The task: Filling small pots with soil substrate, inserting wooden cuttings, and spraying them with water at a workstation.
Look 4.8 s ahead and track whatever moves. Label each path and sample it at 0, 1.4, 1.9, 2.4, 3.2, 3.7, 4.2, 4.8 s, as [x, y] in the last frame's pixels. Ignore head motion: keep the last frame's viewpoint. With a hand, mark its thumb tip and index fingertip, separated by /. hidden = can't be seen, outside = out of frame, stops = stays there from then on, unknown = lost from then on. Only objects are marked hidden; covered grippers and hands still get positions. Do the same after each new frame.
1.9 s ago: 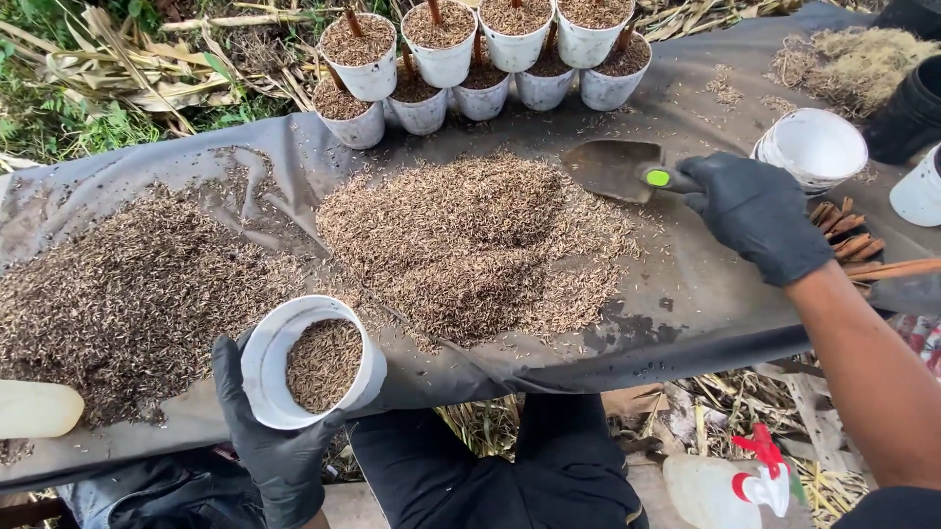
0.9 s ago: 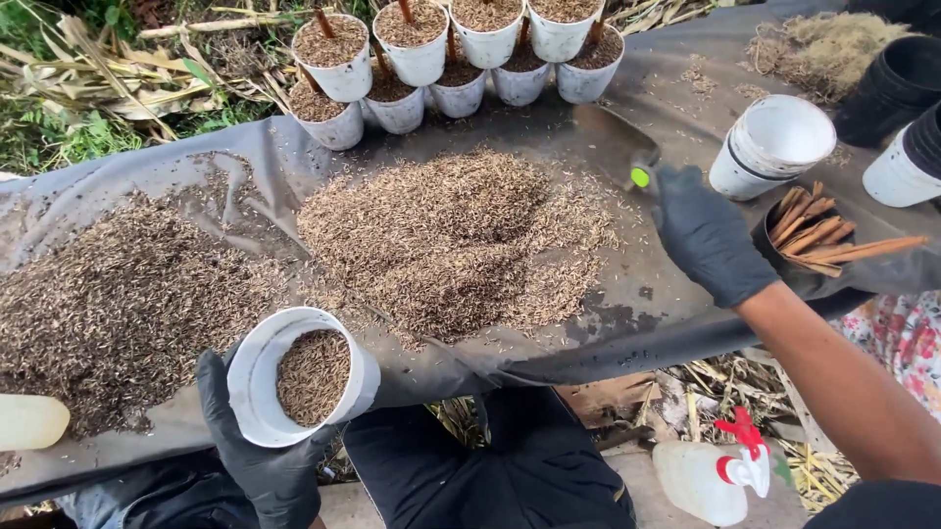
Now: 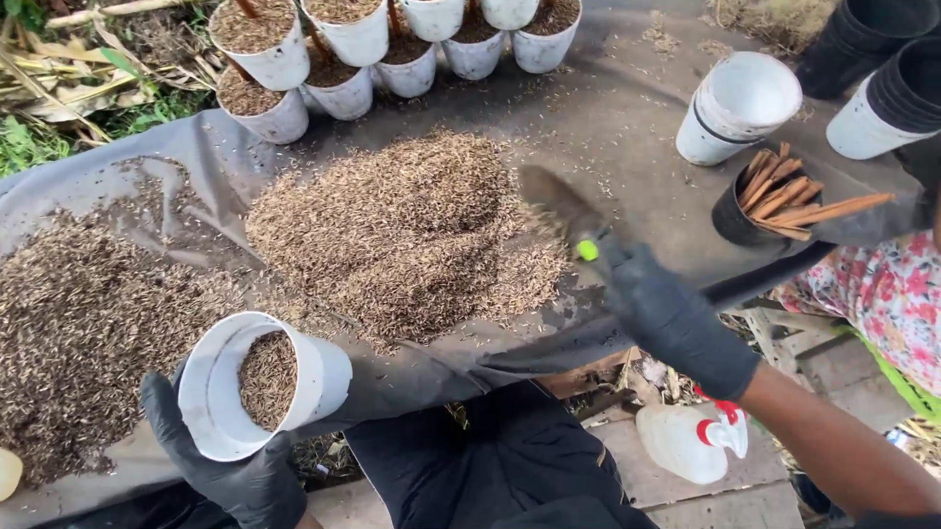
white plastic pot: [262, 385] [307, 377] [322, 289] [307, 275] [317, 269] [379, 250] [587, 195] [630, 166]
garden trowel with green-accented handle: [570, 228] [567, 219] [521, 187] [537, 150] [493, 191] [498, 171] stops
left hand: [284, 435]/[150, 388] [362, 414]/[207, 370] [369, 342]/[216, 284] [345, 313]/[196, 266] [359, 310]/[218, 255] [420, 298]/[285, 218] [609, 243]/[535, 149] [640, 216]/[577, 128]
right hand: [613, 280]/[584, 234] [584, 296]/[593, 234] [545, 239]/[536, 196] [560, 190]/[556, 161] [537, 205]/[530, 178] [542, 212]/[543, 163] [659, 205]/[651, 152] [672, 202]/[666, 180]

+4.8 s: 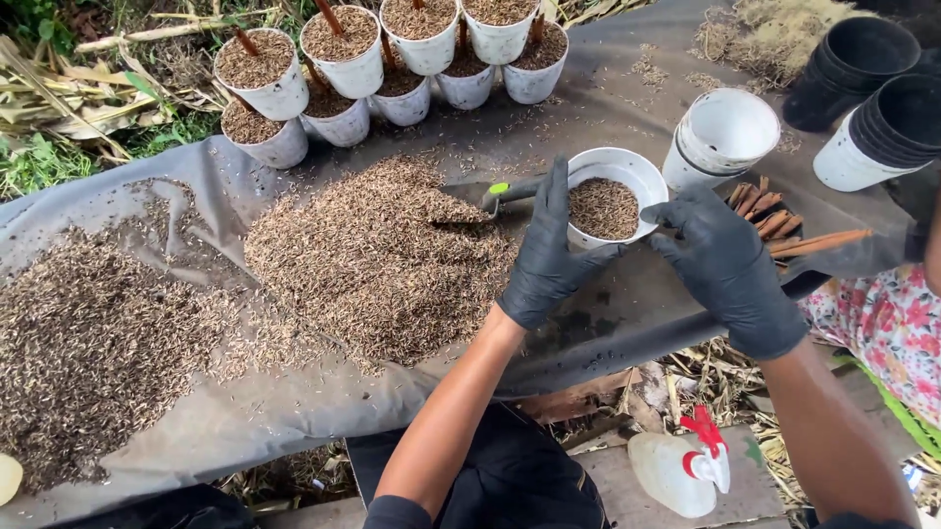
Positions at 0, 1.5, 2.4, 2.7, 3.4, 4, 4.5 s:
white plastic pot: [610, 198] [584, 217] [579, 209] [576, 212] [582, 216] [503, 241] [294, 251]
brown wooden cutting: [820, 242] hidden [594, 190] [583, 204] [584, 207] [500, 233] [287, 239]
left hand: [622, 246]/[558, 161] [603, 257]/[543, 165] [603, 259]/[540, 166] [609, 259]/[542, 167] [596, 273]/[526, 173] [534, 299]/[436, 209] [338, 288]/[217, 238]

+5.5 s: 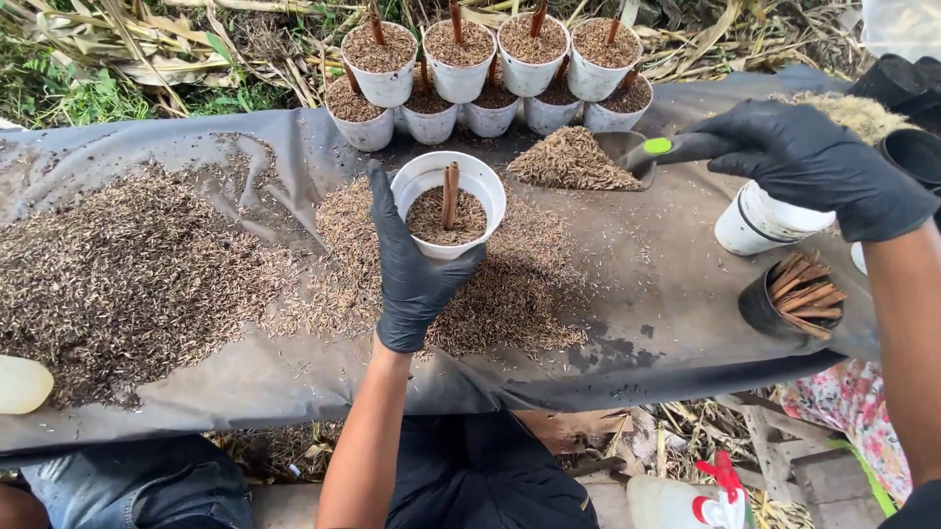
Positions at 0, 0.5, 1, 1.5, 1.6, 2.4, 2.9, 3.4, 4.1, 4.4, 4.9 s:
white plastic pot: [447, 206] [476, 209] [464, 198] [446, 188] [444, 191] [458, 198] [479, 194] [485, 206] [452, 195] [471, 202] [478, 200]
garden trowel with green-accented handle: [625, 153] [567, 144] [558, 210] [553, 252] [554, 251] [644, 191] [642, 121] [535, 256] [606, 220] [644, 161] [643, 108]
brown wooden cutting: [450, 197] [480, 196] [462, 186] [440, 175] [438, 180] [457, 185] [478, 183] [480, 195] [444, 184] [464, 191] [470, 188]
left hand: [482, 240]/[377, 170] [512, 243]/[410, 171] [496, 237]/[388, 169] [482, 224]/[374, 164] [479, 229]/[370, 164] [495, 229]/[391, 166] [515, 232]/[408, 172] [521, 237]/[410, 173] [490, 225]/[388, 171] [502, 239]/[412, 170] [513, 235]/[416, 178]
right hand: [712, 165]/[693, 129] [634, 102]/[618, 96] unknown

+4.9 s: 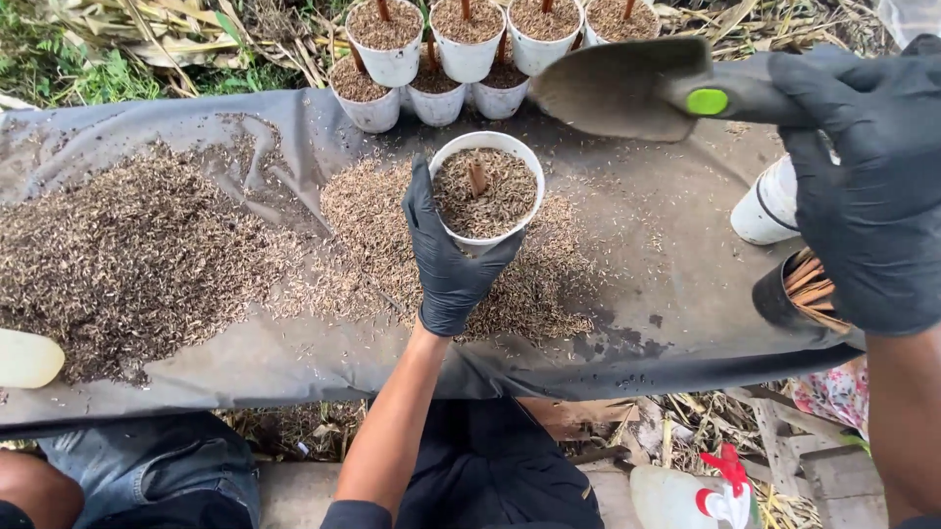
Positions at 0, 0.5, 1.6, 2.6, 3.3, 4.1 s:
white plastic pot: [484, 190] [482, 186] [444, 111] [494, 96] [516, 132] [512, 121]
garden trowel with green-accented handle: [659, 94] [618, 160] [506, 186] [519, 231] [613, 232] [633, 224]
brown wooden cutting: [476, 178] [476, 178] [434, 93] [486, 70] [512, 108] [508, 98]
left hand: [520, 227]/[421, 167] [518, 227]/[425, 163] [480, 149]/[383, 68] [523, 133]/[430, 34] [537, 157]/[480, 74] [512, 159]/[452, 69]
right hand: [780, 110]/[775, 60] [693, 189]/[691, 148] [558, 227]/[522, 204] [578, 281]/[535, 246] [683, 293]/[658, 264] [675, 296]/[681, 257]

